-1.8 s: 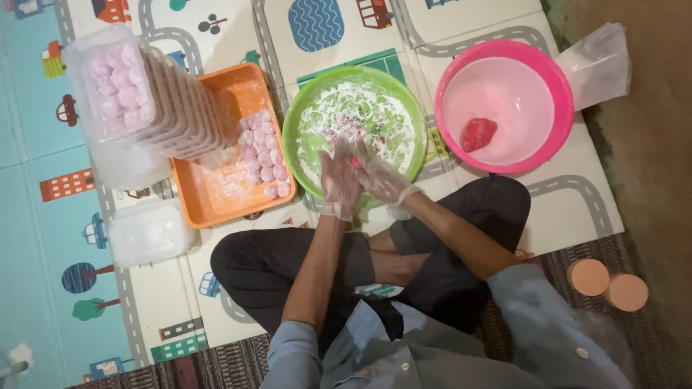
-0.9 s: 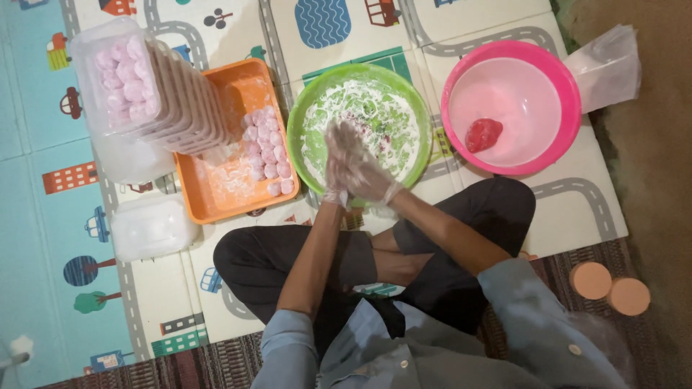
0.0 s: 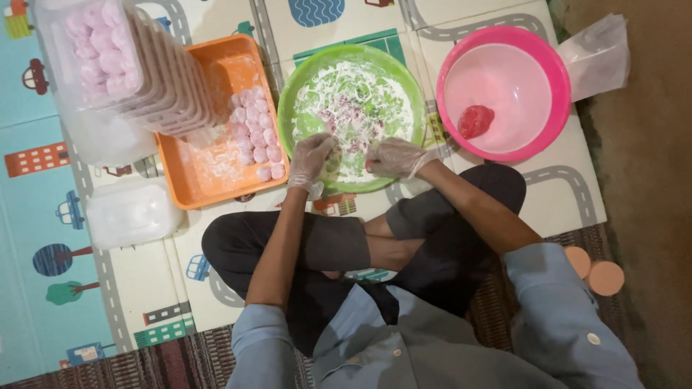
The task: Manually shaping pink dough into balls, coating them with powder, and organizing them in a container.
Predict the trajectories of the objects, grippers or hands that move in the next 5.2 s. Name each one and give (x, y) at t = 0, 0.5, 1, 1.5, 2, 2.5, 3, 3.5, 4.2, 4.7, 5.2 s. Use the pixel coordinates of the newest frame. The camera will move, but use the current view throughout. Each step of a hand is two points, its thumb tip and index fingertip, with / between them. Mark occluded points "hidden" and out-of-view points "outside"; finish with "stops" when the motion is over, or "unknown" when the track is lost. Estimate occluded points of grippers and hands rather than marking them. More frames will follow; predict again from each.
small pink dough ball: (370, 166) (373, 173) hidden hidden hidden hidden (375, 158) (363, 162) (355, 153) (350, 150) (357, 141)
left hand: (335, 143)/(333, 138) (353, 159)/(353, 156) (347, 155)/(349, 154) (350, 159)/(352, 161) (346, 154)/(347, 151) (348, 152)/(348, 149) (347, 154)/(347, 149) (348, 155)/(348, 149) (350, 154)/(350, 151) (347, 150)/(349, 153) (338, 144)/(342, 145)
right hand: (371, 173)/(370, 171) (375, 171)/(378, 170) (383, 172)/(394, 163) (407, 140)/(408, 146) (381, 170)/(384, 163) (379, 171)/(386, 159) (380, 157)/(383, 156) (361, 173)/(360, 164) (355, 164)/(357, 157) (350, 152)/(348, 145) (359, 138)/(361, 135)

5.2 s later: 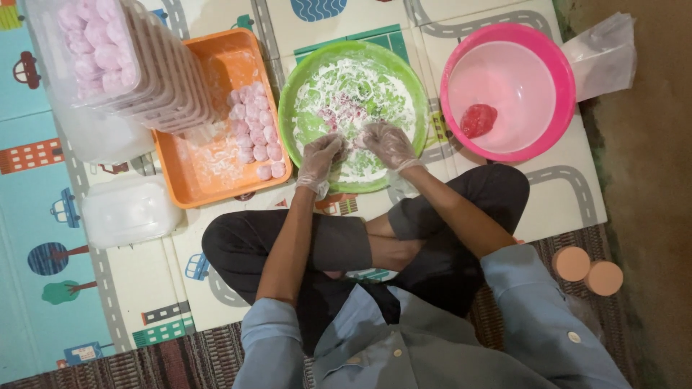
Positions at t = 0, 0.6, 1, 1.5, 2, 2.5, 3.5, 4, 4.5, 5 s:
small pink dough ball: (360, 139) (354, 127) (345, 140) (339, 136) (331, 131) hidden hidden (255, 173) stops
large lump of pink-red dough: (478, 120) (478, 120) (478, 120) (478, 120) (478, 120) (478, 120) (478, 120) (478, 120) (473, 120) (502, 112)
left hand: (342, 142)/(345, 143) (325, 129)/(331, 128) (326, 132)/(330, 131) (329, 136)/(334, 134) (332, 136)/(333, 135) (248, 141)/(246, 141) (264, 127)/(263, 135) (352, 109)/(353, 108) (455, 150)/(458, 134) (459, 143)/(464, 118)
right hand: (363, 136)/(364, 133) (352, 141)/(355, 135) (341, 150)/(344, 141) (332, 149)/(327, 136) (328, 144)/(326, 131) (336, 129)/(332, 124) (375, 107)/(371, 102) (471, 93)/(472, 88) (462, 133)/(466, 117) (494, 108)/(501, 96)

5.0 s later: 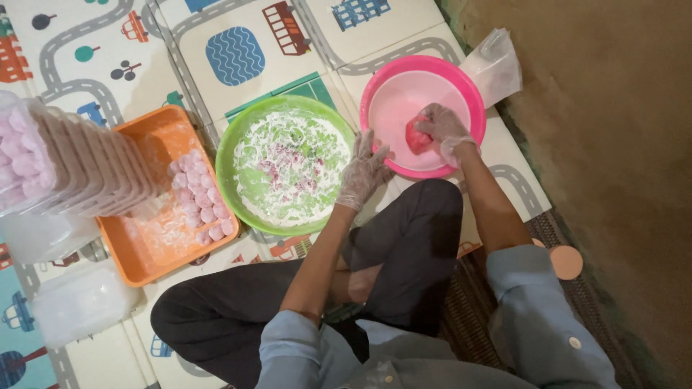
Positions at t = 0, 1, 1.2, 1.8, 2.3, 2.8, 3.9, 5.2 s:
large lump of pink-red dough: (418, 135) (338, 144) (335, 145) (322, 162) (325, 149) (332, 165) (339, 184) (334, 165)
left hand: (392, 169)/(391, 145) (354, 157)/(345, 145) (351, 162)/(340, 148) (350, 173)/(340, 155) (345, 175)/(339, 173) (341, 177)/(336, 151) (335, 185)/(327, 171) (332, 160)/(335, 166)
right hand: (414, 131)/(419, 119) (324, 162)/(323, 131) (325, 158)/(323, 127) (318, 153)/(317, 149) (320, 126)/(319, 137) (311, 152)/(305, 133) (338, 144)/(317, 126) (308, 144)/(317, 104)

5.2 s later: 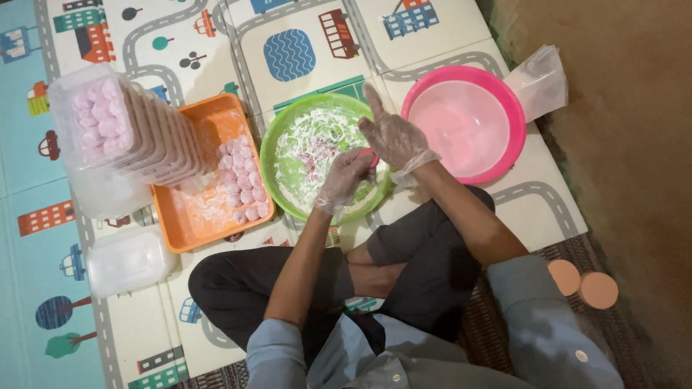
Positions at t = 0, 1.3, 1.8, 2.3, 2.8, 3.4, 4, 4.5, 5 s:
large lump of pink-red dough: (374, 159) (389, 154) (416, 148) (438, 140) (433, 145) (426, 151) stops
small pink dough ball: hidden hidden (376, 156) (339, 163) (337, 184) (350, 178) (333, 177) (332, 180) (331, 183)
left hand: (371, 156)/(373, 162) (385, 153)/(387, 156) (374, 157)/(378, 160) (342, 165)/(342, 156) (333, 167)/(337, 169) (352, 176)/(351, 150) (308, 166)/(324, 148) (286, 169)/(303, 144) (286, 176)/(306, 150)
right hand: (354, 135)/(365, 101) (376, 121)/(385, 85) (408, 108)/(413, 68) (422, 105)/(426, 110) (404, 136)/(410, 142) (356, 146)/(347, 133) (322, 158)/(322, 126) (303, 165)/(313, 128) (301, 197)/(306, 153)

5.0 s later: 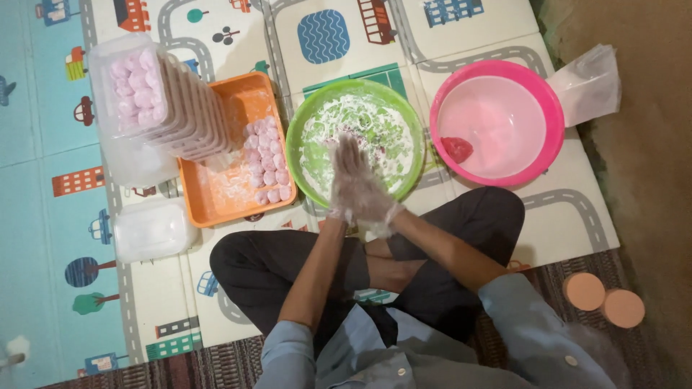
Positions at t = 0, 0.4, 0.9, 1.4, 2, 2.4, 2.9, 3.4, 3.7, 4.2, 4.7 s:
small pink dough ball: (357, 174) (356, 176) (362, 174) hidden hidden hidden (368, 166) (363, 159) (363, 156) (352, 154) (343, 153)
left hand: (311, 162)/(334, 137) (307, 152)/(335, 127) (319, 156)/(348, 134) (322, 154)/(347, 131) (329, 191)/(345, 147) (324, 171)/(331, 144) (335, 153)/(362, 142) (326, 146)/(346, 139) (321, 149)/(327, 148) (323, 146)/(324, 142) (327, 152)/(329, 145)
right hand: (328, 185)/(338, 141) (349, 173)/(340, 142) (350, 155)/(358, 120) (340, 165)/(345, 125) (340, 164)/(342, 129) (333, 199)/(333, 167) (359, 151)/(366, 113) (362, 166)/(359, 155) (365, 166)/(361, 152) (360, 155)/(358, 128) (350, 177)/(341, 162)

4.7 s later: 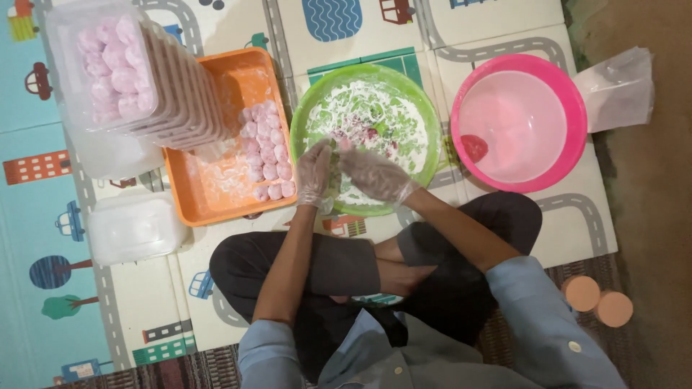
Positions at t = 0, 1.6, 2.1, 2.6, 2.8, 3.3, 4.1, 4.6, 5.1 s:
left hand: (332, 149)/(334, 140) (318, 141)/(329, 143) (320, 140)/(331, 143) (325, 141)/(331, 142) (322, 145)/(330, 146) (323, 143)/(329, 144) stops
right hand: (353, 172)/(342, 154) (373, 153)/(374, 129) (353, 196)/(342, 177) (352, 156)/(356, 129) (357, 192)/(341, 171) (382, 155)/(372, 139) (375, 162)/(381, 160) (371, 184)/(366, 173) (370, 176)/(363, 165)

